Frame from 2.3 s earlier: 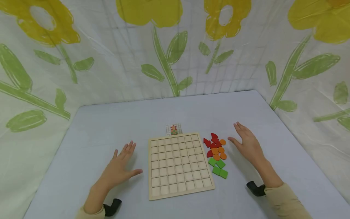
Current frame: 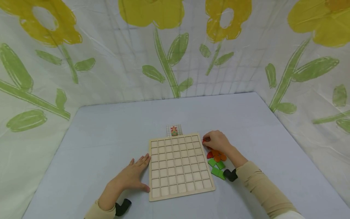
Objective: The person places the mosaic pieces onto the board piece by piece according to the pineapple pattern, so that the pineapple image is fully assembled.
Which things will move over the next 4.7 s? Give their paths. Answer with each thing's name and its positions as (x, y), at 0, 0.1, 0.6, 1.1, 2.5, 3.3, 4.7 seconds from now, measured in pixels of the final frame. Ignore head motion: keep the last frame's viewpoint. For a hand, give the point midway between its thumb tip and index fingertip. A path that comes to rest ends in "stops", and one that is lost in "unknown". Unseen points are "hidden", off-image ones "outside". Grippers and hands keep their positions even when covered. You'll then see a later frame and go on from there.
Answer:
red triangle tile: (205, 141) (205, 141) (204, 138) (196, 140) (176, 145) stops
right hand: (201, 142) (201, 141) (201, 139) (193, 141) (172, 149) (172, 149) (202, 139)

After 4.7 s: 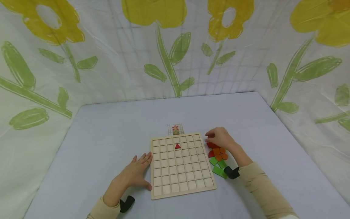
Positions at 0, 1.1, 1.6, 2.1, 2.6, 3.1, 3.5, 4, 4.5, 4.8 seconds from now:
red quarter-circle tile: (210, 145) (210, 144) (210, 144) (210, 143) (207, 142) (202, 143) (196, 146) (190, 149) (186, 151) (185, 151)
right hand: (203, 138) (206, 145) (207, 145) (206, 144) (204, 143) (199, 145) (192, 147) (186, 151) (183, 153) (182, 153)

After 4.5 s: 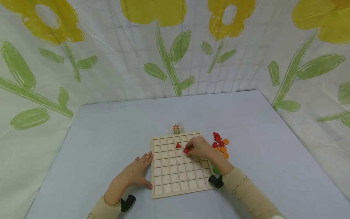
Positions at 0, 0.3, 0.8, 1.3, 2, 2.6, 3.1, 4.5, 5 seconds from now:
right hand: (183, 152) (182, 153) (183, 153) (182, 153) (182, 153) (174, 145) (174, 145) (218, 134) (213, 142)

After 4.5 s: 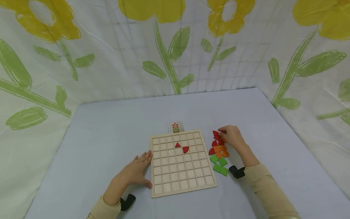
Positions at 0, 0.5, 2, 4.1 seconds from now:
red quarter-circle tile: (214, 144) (214, 144) (213, 143) (181, 148)
right hand: (217, 132) (212, 140) (209, 144) (176, 151)

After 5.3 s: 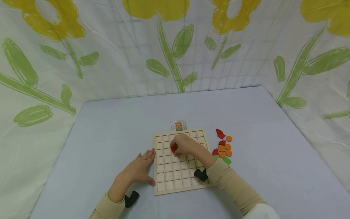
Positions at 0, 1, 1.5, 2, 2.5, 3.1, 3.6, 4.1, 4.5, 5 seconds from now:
orange square tile: (221, 148) (221, 148) (221, 148) (221, 148) (221, 148) (217, 146) (217, 143) (201, 143) (189, 146) (183, 148)
right hand: (169, 153) (170, 153) (187, 140) (212, 141) (220, 149) (214, 147) (214, 143) (197, 144) (185, 147) (178, 150)

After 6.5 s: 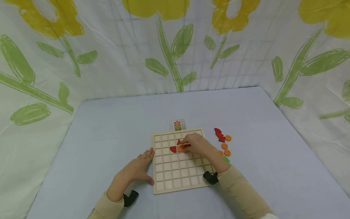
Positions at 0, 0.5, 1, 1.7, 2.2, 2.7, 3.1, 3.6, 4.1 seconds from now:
orange round tile: (228, 138) (228, 138) (228, 138) (228, 137) (228, 138) (228, 138) (225, 137) (211, 141) (201, 145)
right hand: (180, 148) (203, 143) (226, 137) (225, 139) (226, 139) (225, 139) (221, 138) (208, 142) (197, 145)

